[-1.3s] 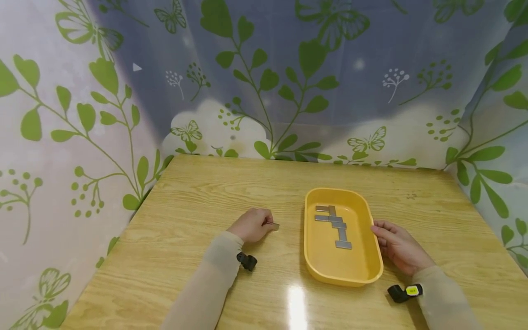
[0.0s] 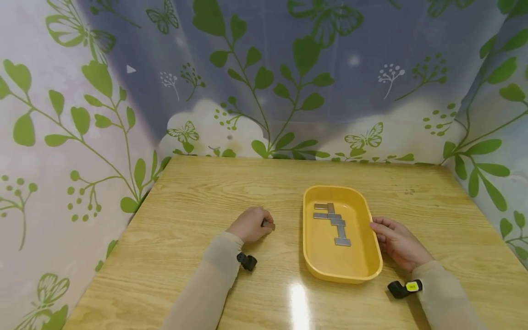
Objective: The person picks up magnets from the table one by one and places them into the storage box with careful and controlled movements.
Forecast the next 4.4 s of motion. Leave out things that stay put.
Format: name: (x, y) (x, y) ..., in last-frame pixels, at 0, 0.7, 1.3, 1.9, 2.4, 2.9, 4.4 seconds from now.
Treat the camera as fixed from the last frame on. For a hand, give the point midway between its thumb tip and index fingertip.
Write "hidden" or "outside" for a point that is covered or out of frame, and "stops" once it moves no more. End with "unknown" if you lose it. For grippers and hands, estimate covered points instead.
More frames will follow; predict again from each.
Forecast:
small gray rectangular magnet: (266, 223) (270, 226) (279, 218) (308, 218) (338, 225) (356, 239) hidden
left hand: (273, 223) (274, 224) (282, 217) (311, 218) (336, 227) (350, 239) (335, 243)

